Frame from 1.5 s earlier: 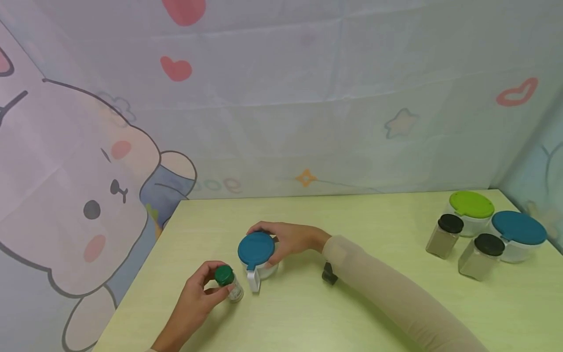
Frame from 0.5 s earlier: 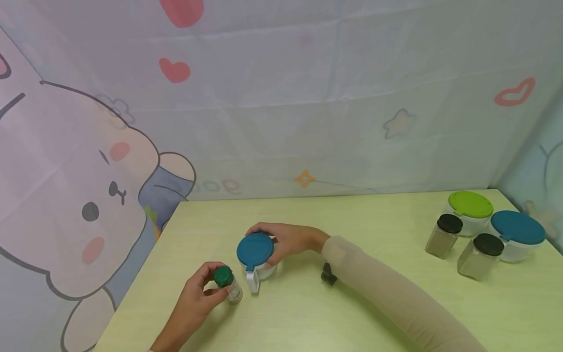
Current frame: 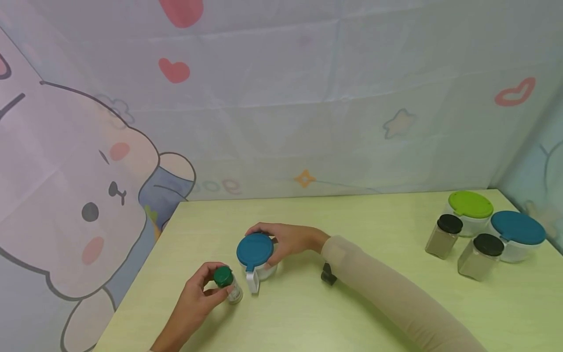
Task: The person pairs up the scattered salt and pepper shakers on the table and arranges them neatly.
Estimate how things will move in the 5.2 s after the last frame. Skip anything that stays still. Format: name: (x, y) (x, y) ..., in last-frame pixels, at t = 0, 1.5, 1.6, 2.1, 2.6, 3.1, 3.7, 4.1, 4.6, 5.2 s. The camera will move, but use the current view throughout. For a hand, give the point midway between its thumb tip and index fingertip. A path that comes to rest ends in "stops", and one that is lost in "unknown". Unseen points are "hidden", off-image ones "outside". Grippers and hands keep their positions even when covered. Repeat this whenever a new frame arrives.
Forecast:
left hand: (233, 270) (232, 239) (234, 235) (245, 225) (258, 220) (271, 222) (283, 223) (289, 224) (291, 225) (304, 226)
right hand: (254, 247) (254, 245) (254, 245) (266, 237) (280, 232) (300, 226) (321, 220) (335, 217) (348, 216) (367, 212)

